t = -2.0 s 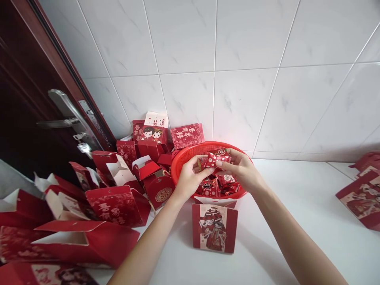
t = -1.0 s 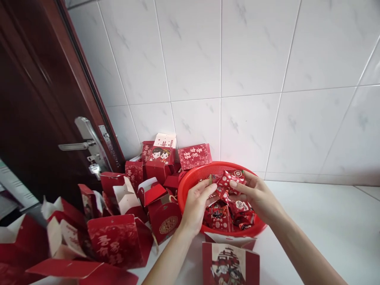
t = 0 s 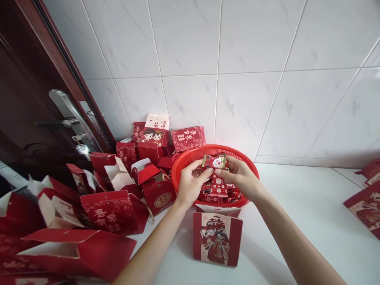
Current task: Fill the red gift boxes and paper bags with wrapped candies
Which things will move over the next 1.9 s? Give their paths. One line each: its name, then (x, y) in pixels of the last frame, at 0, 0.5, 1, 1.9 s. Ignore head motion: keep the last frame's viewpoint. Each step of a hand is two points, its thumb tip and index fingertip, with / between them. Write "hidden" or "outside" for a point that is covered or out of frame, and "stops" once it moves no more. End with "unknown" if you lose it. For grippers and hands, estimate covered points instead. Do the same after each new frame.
handful of red wrapped candies: (216, 167) (216, 171) (210, 170) (227, 158)
left hand: (216, 167)/(213, 161) (210, 164)/(204, 157) (203, 162)/(197, 156) (210, 170)/(206, 170)
right hand: (214, 168)/(212, 164) (221, 158)/(219, 161) (208, 173)/(210, 166) (227, 163)/(223, 153)

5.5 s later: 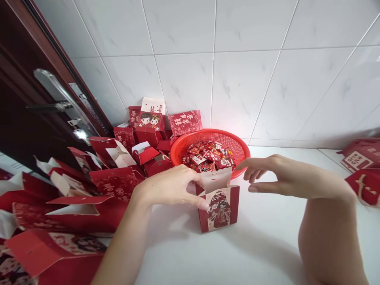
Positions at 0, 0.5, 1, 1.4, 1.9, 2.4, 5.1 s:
red gift bag with bride illustration: (218, 206) (222, 196) (233, 202) (239, 210) (232, 206) (234, 203) (354, 184)
left hand: (208, 204)/(206, 195) (216, 173)/(219, 174) (220, 167)/(224, 154) (226, 179)/(226, 169) (226, 175)/(228, 161) (229, 173)/(224, 176) outside/(278, 281)
right hand: (248, 189)/(234, 175) (246, 188)/(236, 177) (253, 178)/(245, 176) (254, 179)/(246, 176) (254, 180)/(242, 181) (251, 178)/(241, 181) (178, 284)/(185, 284)

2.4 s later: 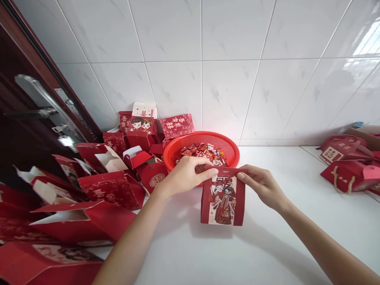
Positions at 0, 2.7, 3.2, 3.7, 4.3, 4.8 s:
red gift bag with bride illustration: (223, 197) (321, 174) stops
red gift box with oval window: (86, 223) (86, 223) (68, 238) (131, 212) (200, 202) (200, 203)
left hand: (219, 171)/(215, 175) (259, 270)/(261, 260) unknown
right hand: (238, 173)/(230, 178) (173, 283)/(181, 284) (90, 248)/(77, 223) (152, 203)/(148, 203) (226, 191)/(217, 186) (206, 155)/(204, 156)

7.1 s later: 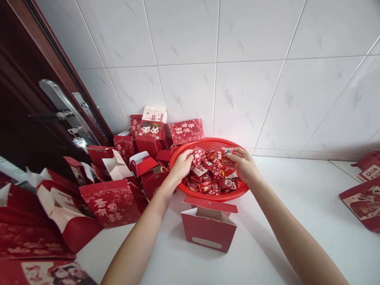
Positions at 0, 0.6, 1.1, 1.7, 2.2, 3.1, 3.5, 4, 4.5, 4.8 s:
handful of red, white and gold wrapped candies: (228, 154) (237, 151) (238, 150) (233, 150) (230, 154) (237, 150) (238, 149) (237, 150) stops
left hand: (193, 155)/(198, 151) (194, 158)/(195, 151) (218, 167)/(223, 164) (227, 153)/(223, 157) (232, 161)/(224, 168) (207, 153)/(210, 152) (202, 154)/(205, 145) (212, 159)/(217, 156) (210, 163)/(211, 157) (222, 148)/(218, 141)
right hand: (225, 154)/(229, 153) (233, 150)/(240, 152) (234, 148)/(241, 150) (234, 149)/(239, 149) (226, 150)/(228, 152) (236, 145)/(239, 148) (236, 145)/(238, 148) (235, 145)/(237, 148) (234, 146)/(237, 150) (232, 147)/(234, 147)

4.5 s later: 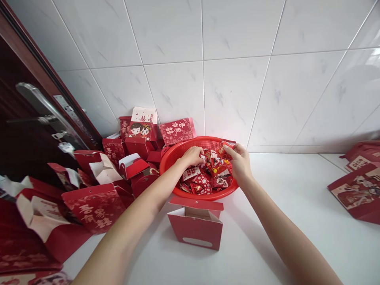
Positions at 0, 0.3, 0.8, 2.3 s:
left hand: (203, 162)/(204, 156) (213, 147)/(209, 140) (214, 146)/(212, 142) (201, 171)/(206, 168)

